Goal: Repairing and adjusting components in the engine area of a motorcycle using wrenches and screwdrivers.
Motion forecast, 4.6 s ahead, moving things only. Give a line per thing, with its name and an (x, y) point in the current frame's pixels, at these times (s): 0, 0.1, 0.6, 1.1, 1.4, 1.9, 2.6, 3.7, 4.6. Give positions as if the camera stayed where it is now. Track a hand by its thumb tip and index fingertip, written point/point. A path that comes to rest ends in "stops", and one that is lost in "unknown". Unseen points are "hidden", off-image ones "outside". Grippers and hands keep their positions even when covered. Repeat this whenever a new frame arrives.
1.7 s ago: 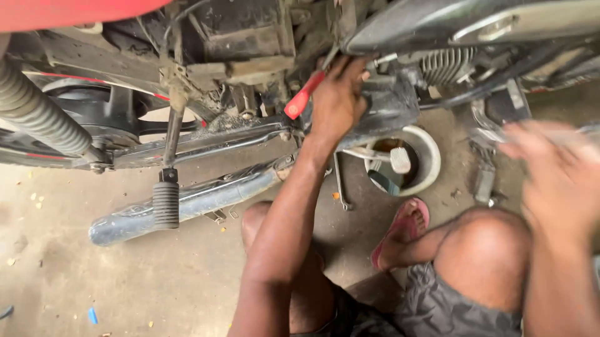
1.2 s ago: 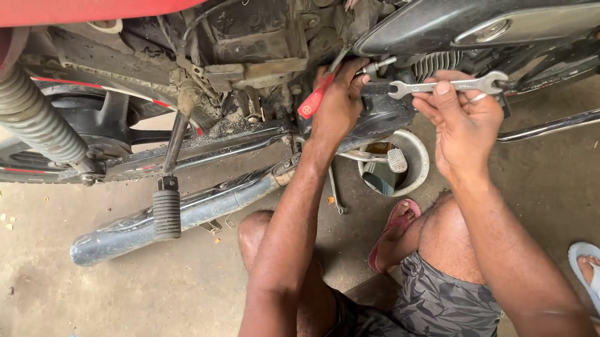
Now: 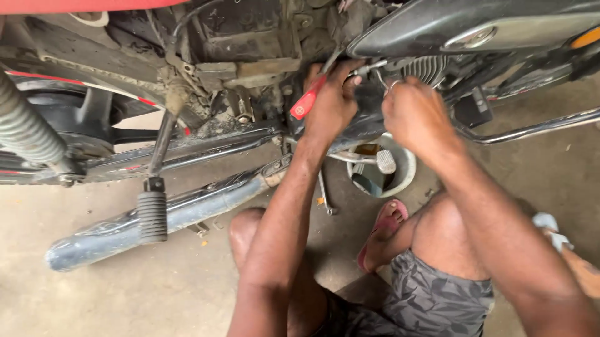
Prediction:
silver double open-end wrench: (386, 84) (383, 77) (375, 71) (368, 85) (400, 90) (398, 74) (399, 72) (398, 76) (398, 77)
left hand: (356, 78)/(360, 59) (356, 76)/(356, 60) (353, 81)/(357, 63) (350, 81)/(350, 66) (360, 76)/(355, 70) (367, 79)/(355, 63) (363, 75)/(360, 60) (350, 64)/(342, 67) (354, 74)/(343, 70)
right hand: (391, 96)/(390, 92) (390, 90)/(392, 92) (385, 97)/(386, 100) (376, 106)/(379, 81) (393, 96)/(395, 89) (374, 59)/(383, 59) (371, 65)/(385, 66) (378, 71)/(383, 65) (379, 73)/(384, 72)

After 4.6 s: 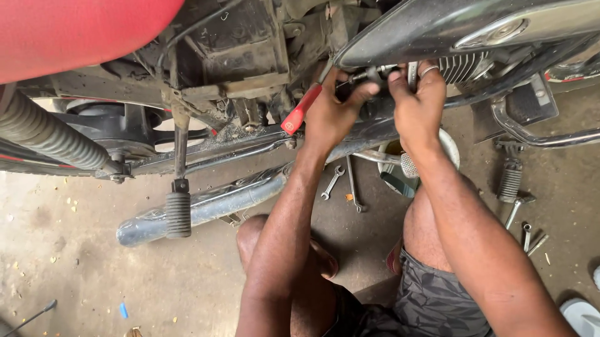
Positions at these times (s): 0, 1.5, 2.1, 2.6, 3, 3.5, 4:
silver double open-end wrench: (412, 75) (329, 96) (333, 92) (365, 87) (391, 82) (427, 77) (468, 96)
black clutch cable with metal adjuster: (375, 73) (317, 93) (338, 76) (355, 61) (369, 72) (388, 61) (435, 62)
left hand: (358, 77)/(348, 71) (318, 93)/(305, 85) (323, 95)/(310, 87) (331, 92)/(326, 68) (347, 97)/(348, 66) (351, 86)/(355, 75) (346, 82)/(349, 63)
right hand: (389, 73)/(394, 70) (333, 101)/(329, 78) (338, 93)/(331, 78) (389, 64)/(392, 63) unknown

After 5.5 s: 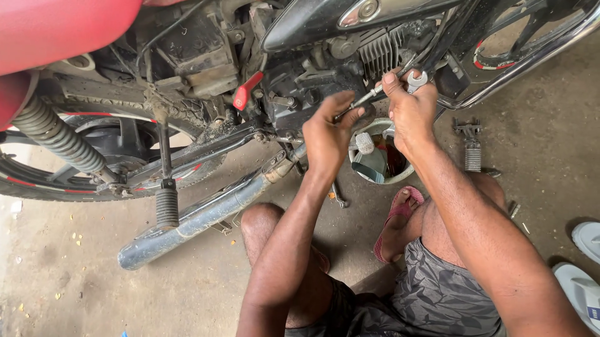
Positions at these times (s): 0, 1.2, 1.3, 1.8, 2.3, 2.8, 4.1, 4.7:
silver double open-end wrench: (413, 88) (411, 91) (412, 91) (411, 94) (404, 109) (405, 110) (403, 93) (403, 91)
black clutch cable with metal adjuster: (377, 91) (376, 93) (376, 94) (377, 96) (376, 98) (376, 101) stops
left hand: (360, 110)/(347, 96) (358, 117)/(359, 100) (354, 113)/(344, 101) (365, 115)/(359, 103) (346, 122)/(342, 119) (349, 127)/(348, 121) (354, 121)/(353, 116) (358, 123)/(357, 123)
right hand: (387, 76)/(389, 79) (385, 76)/(385, 81) (386, 77)/(386, 82) (387, 80)/(388, 84) (385, 83)/(386, 86) (384, 84)/(388, 91) (380, 89)/(380, 88) (380, 86)/(377, 89)

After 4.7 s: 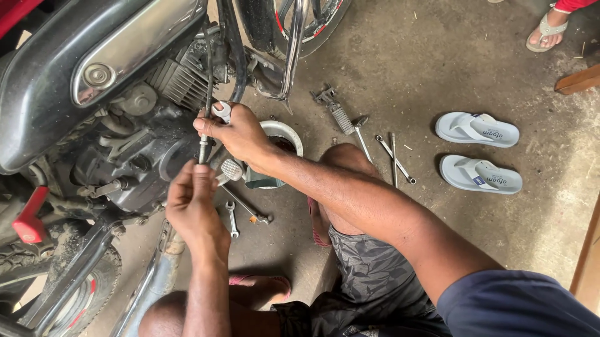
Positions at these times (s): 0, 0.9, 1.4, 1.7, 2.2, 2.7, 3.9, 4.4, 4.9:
silver double open-end wrench: (222, 113) (222, 115) (224, 117) (227, 119) (224, 119) (225, 121) (242, 100) (322, 168) (361, 201)
black clutch cable with metal adjuster: (204, 141) (206, 142) (209, 143) (212, 144) (214, 146) (216, 145) (217, 148) (225, 146) (225, 156)
T-handle socket wrench with blue grip: (395, 174) (395, 174) (395, 174) (395, 174) (395, 174) (395, 174) (395, 174) (403, 175) (405, 180)
left hand: (199, 171)/(203, 167) (194, 171)/(201, 166) (214, 165)/(189, 162) (218, 163)/(189, 159) (208, 168)/(216, 170) (218, 165)/(196, 161) (233, 174)/(214, 165) (230, 168)/(205, 167) (222, 184)/(221, 176)
right hand: (196, 124)/(198, 126) (199, 126)/(202, 127) (202, 130)/(203, 127) (204, 130)/(208, 128) (203, 131)/(207, 131) (203, 134)/(208, 129) (229, 105)/(232, 91) (399, 185)/(401, 182) (396, 191)/(404, 192)

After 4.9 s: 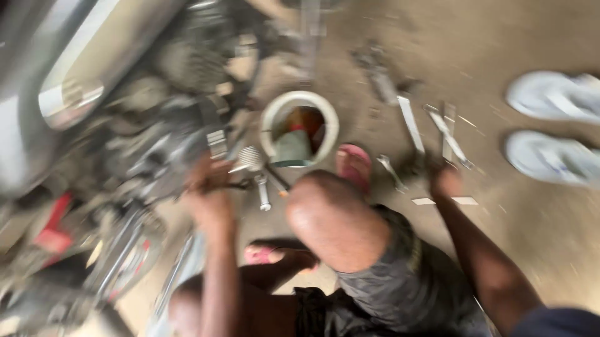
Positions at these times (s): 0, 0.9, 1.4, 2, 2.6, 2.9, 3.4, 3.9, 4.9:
black clutch cable with metal adjuster: (217, 142) (236, 30) (240, 45) stops
T-handle socket wrench with blue grip: (448, 154) (466, 187) (453, 183) (419, 146) (220, 188) (217, 168) (221, 169) (239, 162) (228, 153)
left hand: (216, 171)/(216, 162) (259, 27)/(249, 31) (263, 47)/(248, 48) (266, 96)/(254, 78) (179, 148)/(184, 125) (199, 133)/(196, 112) (227, 175)/(219, 156) (294, 225)/(302, 221) (297, 238)/(284, 245)
right hand: (433, 167)/(444, 168) (458, 205)/(464, 213) (446, 211)/(444, 216) (434, 236)/(427, 189) (261, 230)/(256, 227) (255, 201)/(247, 205) (261, 200)/(257, 193) (260, 226)/(254, 215) (266, 232)/(269, 214)

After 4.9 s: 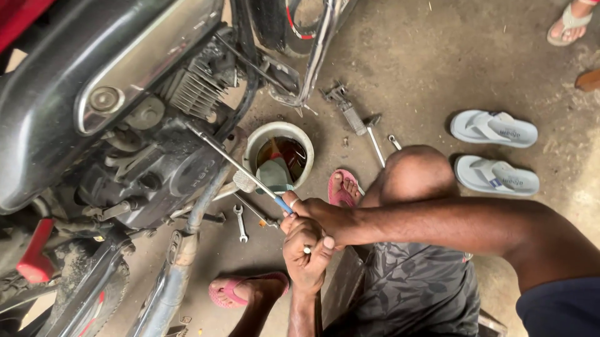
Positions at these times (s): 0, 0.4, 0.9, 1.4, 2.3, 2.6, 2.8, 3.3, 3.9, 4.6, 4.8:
T-handle socket wrench with blue grip: (246, 172) (242, 171) (248, 171) (239, 185) (252, 178) (255, 167) (248, 177) (255, 178) (277, 156) (320, 189) (312, 204)
left hand: (333, 239)/(317, 252) (327, 239)/(314, 253) (332, 235)/(317, 251) (293, 266)/(294, 263) (211, 278)/(204, 269) (231, 245)/(226, 232) (242, 234)/(235, 222) (272, 246)/(255, 230) (275, 263)/(266, 244) (261, 254)/(248, 231) (259, 257)/(245, 232)
right hand: (294, 244)/(295, 225) (291, 238)/(288, 218) (295, 240)/(287, 219) (304, 231)/(283, 211) (278, 206)/(269, 205) (281, 202)/(277, 193) (276, 204)/(253, 196) (273, 203)/(260, 193) (286, 181)/(290, 181) (323, 207)/(317, 212) (311, 220)/(306, 227)

